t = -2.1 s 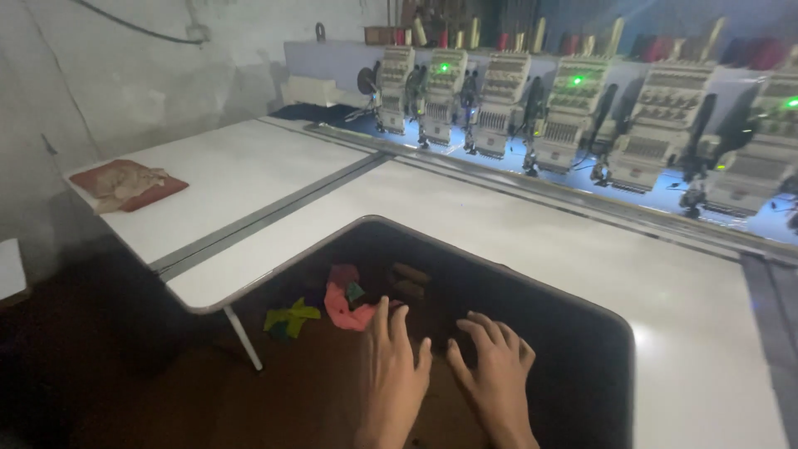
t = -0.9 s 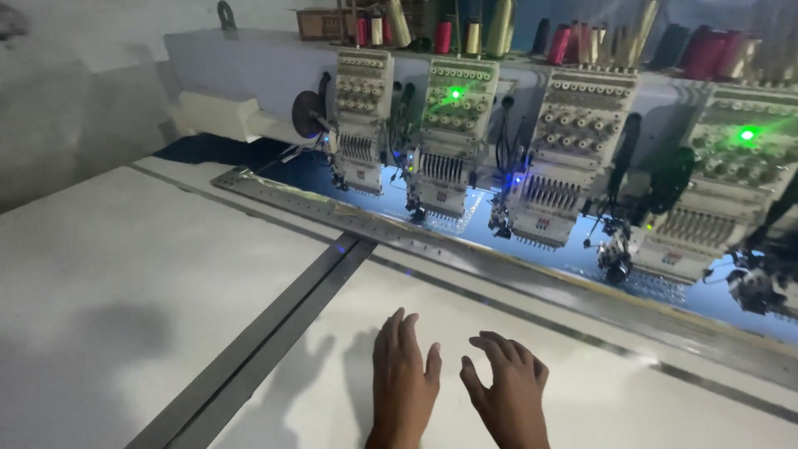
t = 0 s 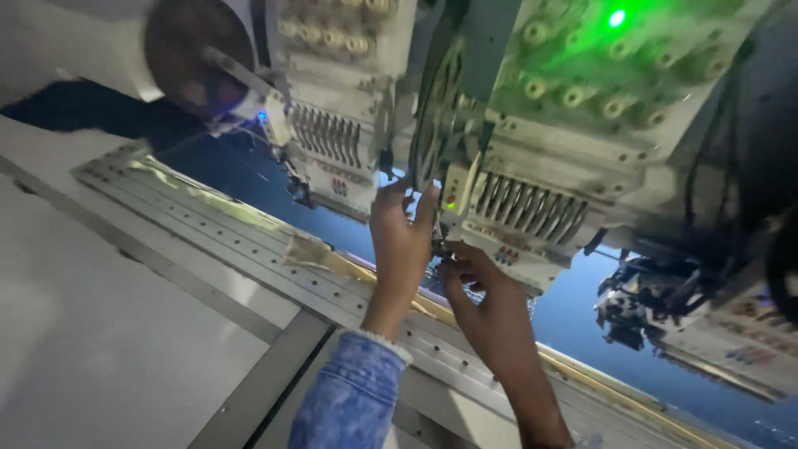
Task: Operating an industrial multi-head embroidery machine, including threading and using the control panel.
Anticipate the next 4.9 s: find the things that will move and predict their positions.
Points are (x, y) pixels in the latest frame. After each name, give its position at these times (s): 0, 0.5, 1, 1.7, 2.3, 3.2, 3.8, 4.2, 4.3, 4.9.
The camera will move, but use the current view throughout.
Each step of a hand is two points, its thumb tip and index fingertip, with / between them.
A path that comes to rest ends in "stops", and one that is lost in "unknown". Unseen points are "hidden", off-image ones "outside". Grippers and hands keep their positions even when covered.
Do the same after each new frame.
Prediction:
left hand: (431, 190)/(424, 189) (426, 209)/(431, 203) (420, 223)/(425, 217) (447, 206)/(447, 195) (447, 203)/(445, 193) (437, 285)/(429, 289) (428, 276)/(425, 285) (427, 276)/(424, 278) (431, 279)/(430, 286) (425, 282)/(425, 284)
right hand: (450, 281)/(443, 250) (449, 307)/(441, 289) (473, 333)/(467, 328) (458, 330)/(452, 322) (463, 334)/(460, 326) (459, 328)/(457, 332) (530, 342)/(530, 339) (518, 327)/(514, 334) (518, 328)/(518, 329) (515, 327)/(516, 336)

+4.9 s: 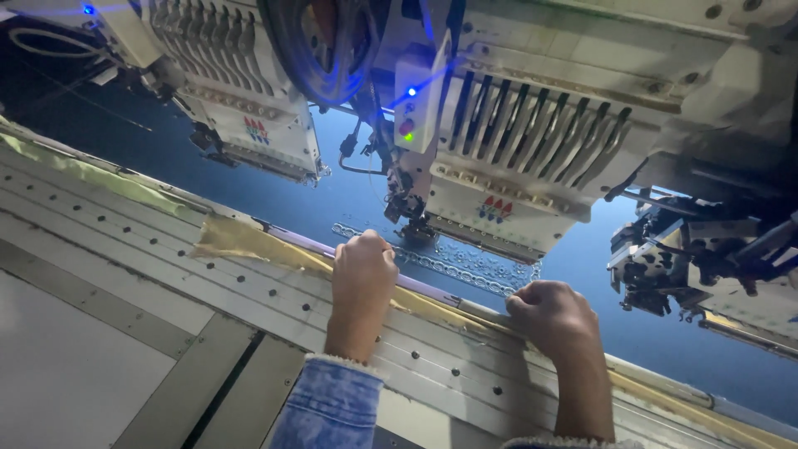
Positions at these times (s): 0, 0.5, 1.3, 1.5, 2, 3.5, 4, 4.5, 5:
left hand: (386, 250)/(387, 254) (383, 253)/(385, 253) (383, 254)/(386, 255) (382, 256)/(386, 255) (393, 259)/(402, 259) (394, 244)/(387, 231) (395, 242)/(390, 229) (401, 242)/(397, 239) (423, 266)/(425, 268)
right hand: (509, 302)/(510, 313) (498, 302)/(504, 296) (500, 301)/(502, 297) (498, 301)/(502, 296) (499, 306)/(503, 303) (437, 245)/(454, 194) (408, 236)/(429, 183) (411, 238)/(430, 187) (443, 301)/(445, 260)

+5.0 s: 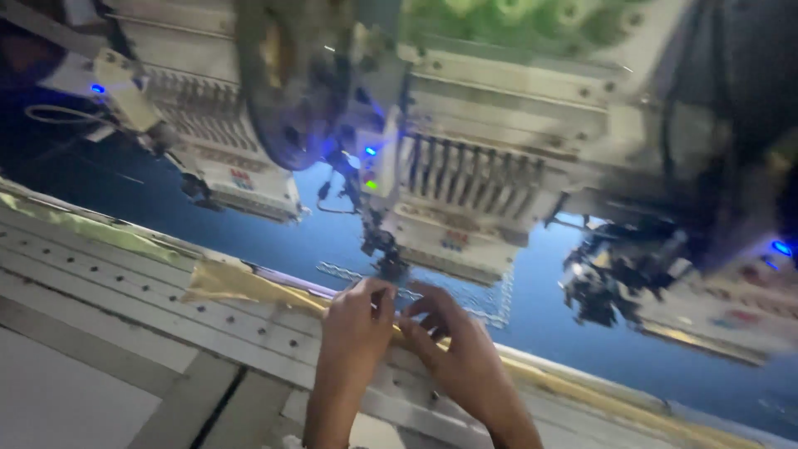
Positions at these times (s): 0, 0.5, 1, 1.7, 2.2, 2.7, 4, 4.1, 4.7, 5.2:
left hand: (390, 297)/(394, 299) (505, 407)/(502, 418) (515, 304)/(518, 312) (543, 313)/(559, 266) (555, 321)/(566, 258) (559, 278)/(564, 258) (560, 247)/(563, 251) (557, 248)/(558, 251) (559, 249)/(568, 264) (564, 247)/(548, 241)
right hand: (405, 327)/(407, 290) (513, 437)/(505, 431) (577, 319)/(585, 280) (567, 303)/(555, 253) (573, 307)/(570, 257) (750, 232)/(727, 212) outside outside outside (602, 369)/(571, 332)

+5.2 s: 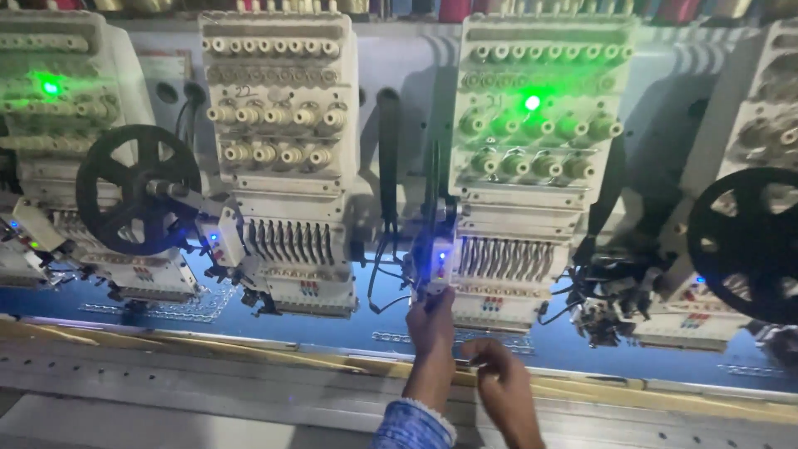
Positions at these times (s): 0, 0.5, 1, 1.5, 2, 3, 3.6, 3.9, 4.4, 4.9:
left hand: (451, 292)/(445, 289) (449, 294)/(448, 292) (438, 336)/(449, 316) (449, 337)/(456, 312) (453, 331)/(458, 309) (465, 330)/(452, 292) (446, 295)/(461, 305) (449, 292)/(456, 291) stops
right hand: (492, 373)/(468, 351) (452, 341)/(447, 311) (460, 331)/(451, 311) (457, 335)/(450, 305) (486, 331)/(474, 320) (471, 141)/(475, 120) (464, 136)/(489, 128) (465, 140)/(485, 125) (472, 143)/(478, 120) (465, 141)/(468, 122)

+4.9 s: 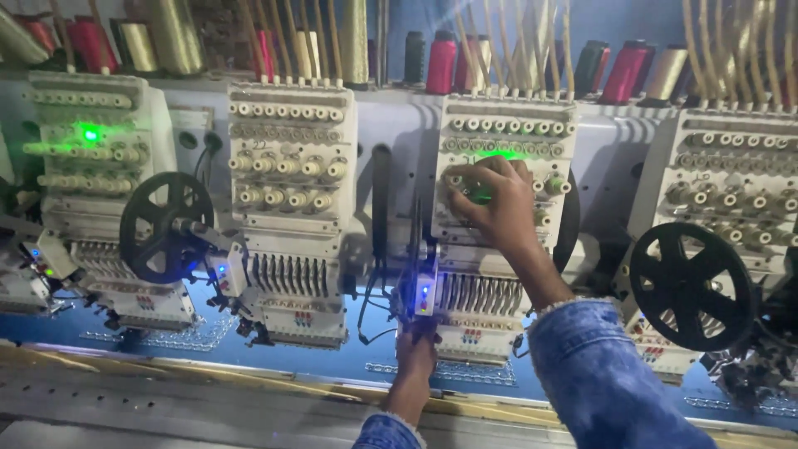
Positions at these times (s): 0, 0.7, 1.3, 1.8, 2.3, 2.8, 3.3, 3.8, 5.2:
left hand: (436, 316)/(438, 319) (435, 318)/(439, 330) (434, 311)/(440, 328) (433, 320)/(440, 330) (436, 316)/(441, 326) (436, 318)/(439, 330) stops
right hand: (448, 189)/(452, 174) (450, 131)/(458, 115) (446, 135)/(457, 115) (477, 170)/(490, 146) (449, 187)/(454, 171) (458, 157)/(467, 142) (453, 127)/(457, 115) (454, 129)/(458, 115) (499, 309)/(490, 309)

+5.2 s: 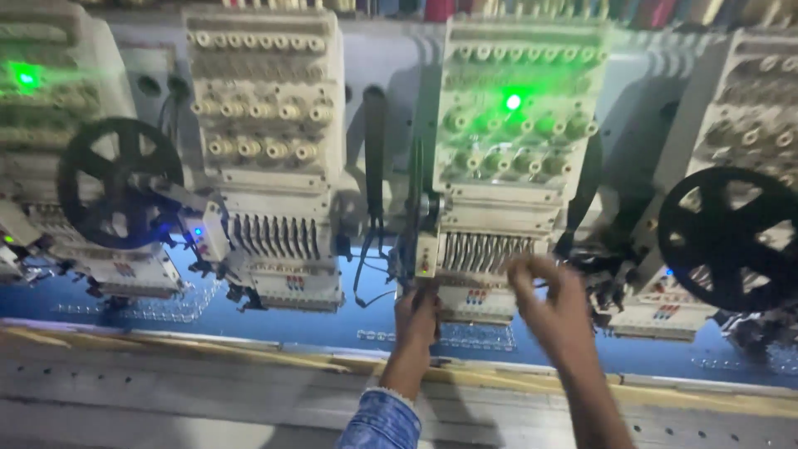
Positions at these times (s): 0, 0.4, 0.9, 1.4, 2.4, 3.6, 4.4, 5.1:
right hand: (510, 270)/(499, 270) (445, 368)/(465, 354) (440, 366)/(466, 359) (444, 366)/(470, 361) (444, 369)/(458, 351) (445, 132)/(450, 114) (450, 54)/(458, 35) (461, 126)/(450, 111)

